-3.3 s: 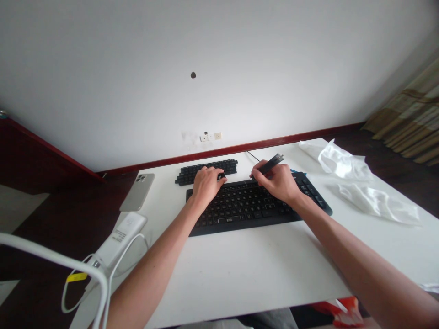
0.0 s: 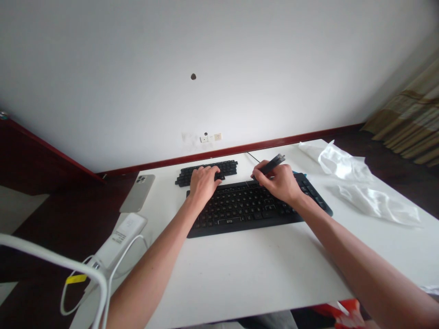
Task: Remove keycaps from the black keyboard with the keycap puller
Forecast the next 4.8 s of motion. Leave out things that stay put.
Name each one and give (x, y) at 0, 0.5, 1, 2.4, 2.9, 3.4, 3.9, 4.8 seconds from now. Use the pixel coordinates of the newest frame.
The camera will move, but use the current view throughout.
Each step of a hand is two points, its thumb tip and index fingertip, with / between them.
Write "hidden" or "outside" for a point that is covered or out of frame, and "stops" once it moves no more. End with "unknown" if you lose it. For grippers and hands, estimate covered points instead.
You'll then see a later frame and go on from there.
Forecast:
black keycap puller tool: (270, 165) (271, 164) (297, 157) (286, 200) (287, 204) (283, 203) (272, 197) (288, 207)
left hand: (220, 180)/(219, 173) (227, 177)/(226, 172) (264, 218)/(258, 203) (257, 218)/(260, 213) (257, 218)/(259, 213) (257, 217)/(259, 212) (257, 216)/(258, 213) (257, 218)/(257, 215)
right hand: (255, 172)/(255, 176) (255, 169)/(255, 176) (276, 154)/(274, 163) (266, 202)/(268, 209) (268, 204)/(268, 208) (263, 205)/(266, 211) (262, 205)/(260, 213) (269, 206)/(271, 211)

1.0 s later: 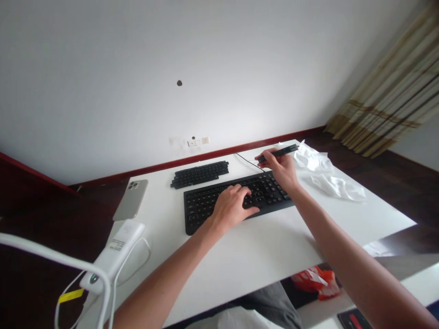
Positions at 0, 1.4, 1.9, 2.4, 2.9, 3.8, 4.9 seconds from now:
black keycap puller tool: (279, 154) (273, 190) (274, 193) (271, 193) (262, 188) (276, 195) (295, 188)
black keycap: hidden (249, 206) (249, 206) (249, 206) (248, 206) (249, 207) (223, 174)
left hand: (256, 208)/(250, 196) (250, 209)/(252, 205) (250, 209)/(251, 205) (250, 209)/(252, 204) (250, 208)/(250, 205) (250, 210)/(250, 207) (225, 176)/(225, 175)
right hand: (263, 152)/(261, 160) (258, 193)/(259, 200) (259, 194)/(259, 199) (256, 196)/(258, 201) (254, 196)/(253, 203) (260, 196)/(262, 200) (278, 182)/(276, 186)

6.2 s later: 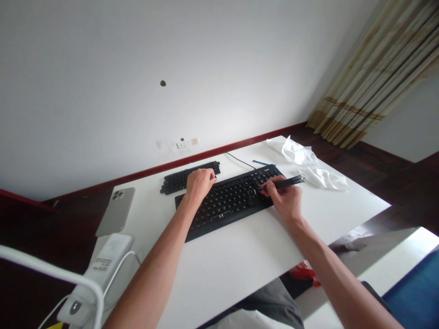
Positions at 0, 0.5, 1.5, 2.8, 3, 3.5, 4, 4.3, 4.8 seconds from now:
black keycap puller tool: (283, 184) (283, 183) (284, 182) (278, 186) (276, 183) (277, 194) stops
left hand: (215, 178)/(213, 180) (214, 179)/(212, 176) (214, 178)/(212, 175) (252, 205)/(250, 202) (252, 205)/(250, 201) (252, 205)/(251, 201) (252, 205)/(251, 201) (253, 205)/(251, 201) (258, 206)/(253, 200)
right hand: (267, 182)/(266, 186) (267, 182)/(266, 186) (267, 182)/(266, 186) (263, 189)/(265, 193) (260, 187)/(263, 194) (261, 194)/(263, 199) (258, 193)/(261, 197) (260, 192)/(263, 196) (257, 196)/(260, 199)

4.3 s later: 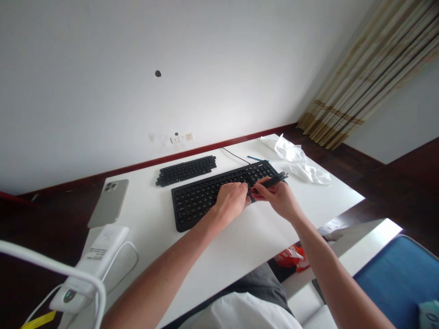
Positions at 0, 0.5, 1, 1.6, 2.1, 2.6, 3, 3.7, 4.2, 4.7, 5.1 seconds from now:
black keycap puller tool: (270, 183) (268, 184) (260, 175) (263, 184) (271, 194) (257, 176) (253, 172) (272, 200) (283, 170) (250, 140) (246, 149)
black keycap: hidden (247, 195) (247, 195) (247, 195) (246, 194) (246, 195) (246, 194) (247, 195) (236, 180) (209, 165) (214, 170)
left hand: (247, 197)/(245, 194) (251, 198)/(248, 193) (251, 194)/(247, 193) (253, 197)/(247, 192) (248, 198)/(247, 194) (245, 196)/(245, 196) (246, 195)/(246, 197) (248, 198)/(247, 195) (238, 183)/(240, 182) (213, 166)/(213, 165) (215, 171)/(216, 169)
right hand: (254, 184)/(256, 189) (252, 188)/(254, 191) (249, 183)/(250, 188) (251, 188)/(251, 192) (256, 193)/(255, 195) (249, 183)/(250, 190) (247, 180)/(256, 188) (256, 197)/(255, 196) (262, 171)/(262, 174) (237, 143)/(238, 147) (234, 153)/(235, 157)

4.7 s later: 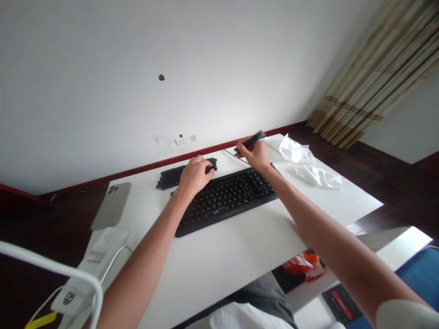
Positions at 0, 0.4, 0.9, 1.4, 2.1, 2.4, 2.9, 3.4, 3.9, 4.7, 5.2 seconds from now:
black keycap puller tool: (250, 142) (247, 151) (245, 153) (246, 153) (245, 154) (245, 154) (254, 148) (259, 145) (281, 147) (298, 177) (292, 170)
left hand: (213, 169)/(214, 168) (215, 174)/(217, 172) (216, 175)/(217, 173) (216, 175)/(216, 174) (215, 175)/(215, 173) (214, 175)/(215, 170) (225, 174)/(223, 171) (257, 201)/(245, 178) (255, 200)/(245, 178) unknown
right hand: (237, 145)/(239, 149) (235, 156)/(235, 160) (234, 158)/(234, 161) (234, 158)/(234, 161) (234, 159)/(234, 161) (235, 158)/(235, 161) (241, 152)/(241, 155) (246, 148)/(246, 152) (264, 147)/(264, 151) (281, 172)/(280, 176) (277, 164)/(276, 169)

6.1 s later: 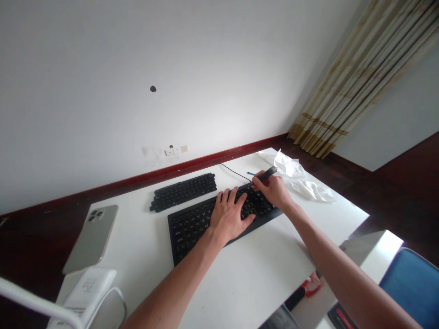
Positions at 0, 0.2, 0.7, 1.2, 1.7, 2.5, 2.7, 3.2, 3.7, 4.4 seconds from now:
black keycap puller tool: (265, 175) (260, 170) (266, 171) (268, 176) (267, 176) (256, 170) (264, 176) (270, 172) (270, 159) (266, 161)
black keycap: hidden hidden hidden hidden (244, 189) (246, 186) (247, 187) (245, 182) (221, 173) (221, 171)
right hand: (253, 179)/(254, 182) (251, 174)/(253, 182) (255, 176)/(254, 182) (255, 179)/(254, 182) (254, 178)/(255, 181) (251, 177)/(254, 185) (254, 180)/(254, 185) (258, 174)/(257, 177) (256, 159)/(255, 162) (253, 162)/(252, 166)

